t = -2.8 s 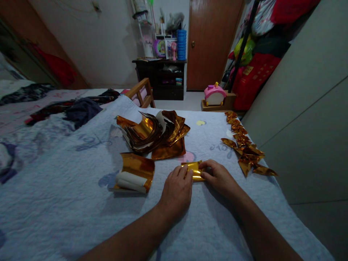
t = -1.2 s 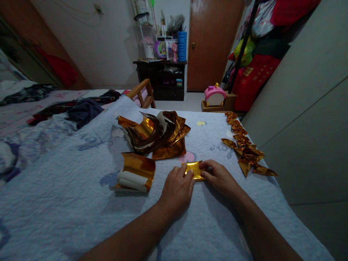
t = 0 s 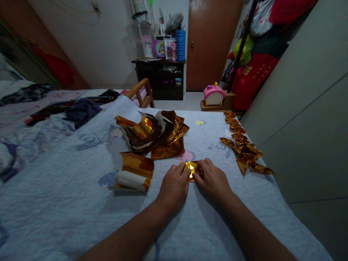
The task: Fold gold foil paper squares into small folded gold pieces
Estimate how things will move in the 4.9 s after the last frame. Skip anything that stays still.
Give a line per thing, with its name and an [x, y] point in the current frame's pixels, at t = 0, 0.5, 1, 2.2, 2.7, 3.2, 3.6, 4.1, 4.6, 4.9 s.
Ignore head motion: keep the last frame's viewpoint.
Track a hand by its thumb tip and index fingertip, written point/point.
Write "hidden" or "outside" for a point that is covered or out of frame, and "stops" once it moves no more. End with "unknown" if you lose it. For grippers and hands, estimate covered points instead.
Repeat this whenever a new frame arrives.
left hand: [188, 178]/[193, 172] [186, 177]/[192, 171] [187, 176]/[191, 171] [187, 196]/[187, 182] [184, 192]/[186, 185] [192, 184]/[196, 179] [192, 180]/[195, 179] [189, 174]/[188, 178] [186, 172]/[184, 176] [186, 171]/[184, 175]
right hand: [195, 172]/[196, 169] [189, 176]/[197, 168] [202, 176]/[202, 154] [190, 176]/[192, 171] [209, 174]/[204, 154] [198, 181]/[196, 178] [196, 178]/[195, 176] [200, 172]/[197, 176] [201, 170]/[199, 174] [202, 170]/[200, 175]

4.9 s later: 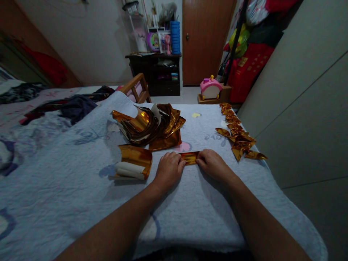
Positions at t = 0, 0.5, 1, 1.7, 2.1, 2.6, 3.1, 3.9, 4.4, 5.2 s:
left hand: [184, 161]/[181, 165] [184, 161]/[181, 164] [183, 161]/[180, 163] [182, 161]/[180, 161] [182, 161]/[180, 162] [181, 160]/[181, 160] [184, 170]/[188, 168] [183, 172]/[186, 169] [179, 171]/[181, 172] [179, 169]/[180, 171]
right hand: [198, 159]/[197, 164] [198, 159]/[198, 162] [198, 159]/[198, 161] [199, 159]/[198, 161] [198, 159]/[198, 162] [198, 159]/[196, 162] [197, 158]/[196, 160] [189, 160]/[195, 158] [197, 160]/[197, 152] [200, 155]/[200, 157]

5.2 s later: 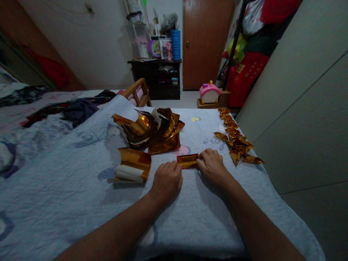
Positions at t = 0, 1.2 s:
left hand: [178, 173]/[179, 175] [179, 165]/[182, 167]

